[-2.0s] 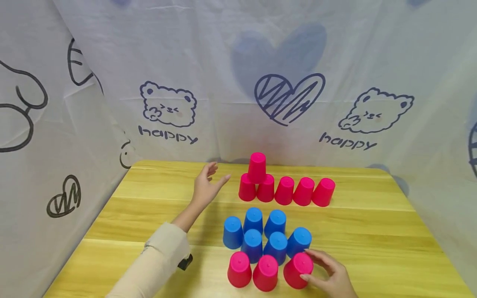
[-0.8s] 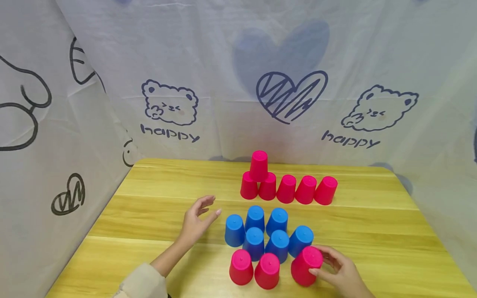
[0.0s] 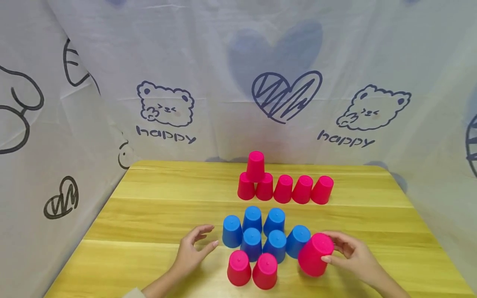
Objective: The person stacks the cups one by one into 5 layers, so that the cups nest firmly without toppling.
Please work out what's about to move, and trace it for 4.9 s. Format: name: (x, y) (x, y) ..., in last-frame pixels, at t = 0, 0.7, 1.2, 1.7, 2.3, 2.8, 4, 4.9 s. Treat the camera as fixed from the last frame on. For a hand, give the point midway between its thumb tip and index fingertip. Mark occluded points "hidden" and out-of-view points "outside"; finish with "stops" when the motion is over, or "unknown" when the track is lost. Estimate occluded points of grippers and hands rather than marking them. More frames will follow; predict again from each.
pink plastic cup: (315, 254) (326, 230) (327, 207) (326, 198) (323, 190) (324, 181) (324, 171) (323, 170)
pink plastic cup: (238, 268) (238, 268) (238, 268) (239, 268) (239, 269) (237, 268) (228, 245) (244, 215)
left hand: (216, 230) (222, 245) (229, 253) (236, 256) (240, 258) (237, 256) (227, 238) (240, 207)
right hand: (316, 239) (326, 219) (328, 198) (325, 189) (322, 181) (322, 171) (322, 161) (327, 162)

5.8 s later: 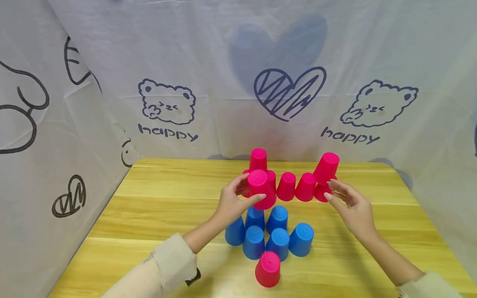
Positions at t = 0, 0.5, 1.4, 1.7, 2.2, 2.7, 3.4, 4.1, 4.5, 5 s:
pink plastic cup: (262, 190) (266, 180) (271, 175) (274, 174) (278, 173) (280, 174) (282, 172) stops
pink plastic cup: (268, 269) (268, 269) (268, 269) (268, 269) (267, 269) (268, 269) (280, 266) (292, 254) (296, 246) (298, 244)
left hand: (256, 183) (263, 175) (268, 170) (272, 169) (275, 168) stops
right hand: (322, 186) (310, 206) (284, 249) (275, 256) (269, 257) (265, 257) (278, 252) (291, 242) (298, 236) (299, 234)

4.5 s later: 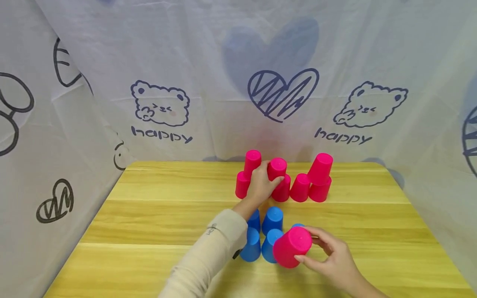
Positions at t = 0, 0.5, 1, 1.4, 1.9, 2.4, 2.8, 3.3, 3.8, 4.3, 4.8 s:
pink plastic cup: (291, 248) (293, 245) (294, 241) (294, 241) (296, 238) (304, 217) (302, 208) (303, 200) (304, 191) (302, 185) (302, 178)
left hand: (274, 168) (272, 167) (274, 169) (271, 170) (270, 172) (269, 178) (266, 180) (259, 185) (251, 190) (241, 201) (230, 210)
right hand: (293, 237) (294, 235) (296, 232) (296, 232) (299, 228) (305, 210) (303, 200) (302, 192) (301, 183) (301, 176) (301, 171)

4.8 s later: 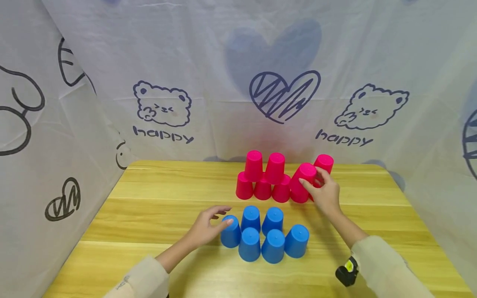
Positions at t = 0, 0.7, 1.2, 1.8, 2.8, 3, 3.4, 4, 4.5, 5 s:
pink plastic cup: (303, 180) (300, 173) stops
blue plastic cup: (230, 232) (230, 232) (230, 231) (231, 231) (231, 232) (231, 232) (228, 226) (227, 217) (227, 211) (234, 203)
left hand: (231, 210) (229, 220) (230, 220) (230, 220) (231, 224) (230, 223) (226, 217) (226, 209) (226, 203) (231, 196)
right hand: (302, 172) (298, 166) (298, 164) (299, 163) (295, 188) (293, 194) (293, 207) (291, 221) (291, 229) (293, 234)

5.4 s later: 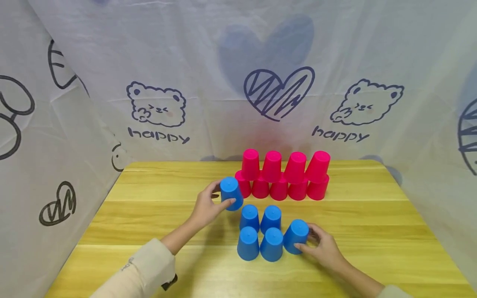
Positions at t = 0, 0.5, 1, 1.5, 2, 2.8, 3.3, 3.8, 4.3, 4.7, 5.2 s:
blue plastic cup: (231, 194) (233, 187) (238, 182) (242, 174) (245, 164) (249, 146) (257, 141) (261, 141) stops
blue plastic cup: (295, 237) (298, 224) (302, 212) (302, 199) (300, 182) (291, 152) (294, 141) (291, 142) stops
left hand: (230, 187) (231, 181) (237, 176) (241, 168) (244, 158) (247, 142) (255, 136) (259, 135) stops
right hand: (292, 230) (295, 219) (299, 207) (299, 196) (298, 180) (289, 151) (291, 140) stops

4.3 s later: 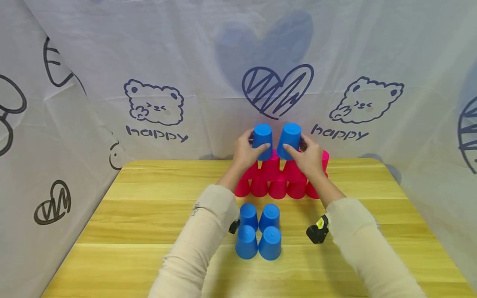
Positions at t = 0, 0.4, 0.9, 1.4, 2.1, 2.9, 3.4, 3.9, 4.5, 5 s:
left hand: (260, 137) (260, 136) (259, 137) (248, 142) (232, 158) (236, 181) (240, 195) (241, 205) (245, 211) (247, 211)
right hand: (286, 139) (285, 140) (289, 139) (298, 142) (293, 165) (282, 187) (276, 200) (273, 209) (273, 213) (271, 213)

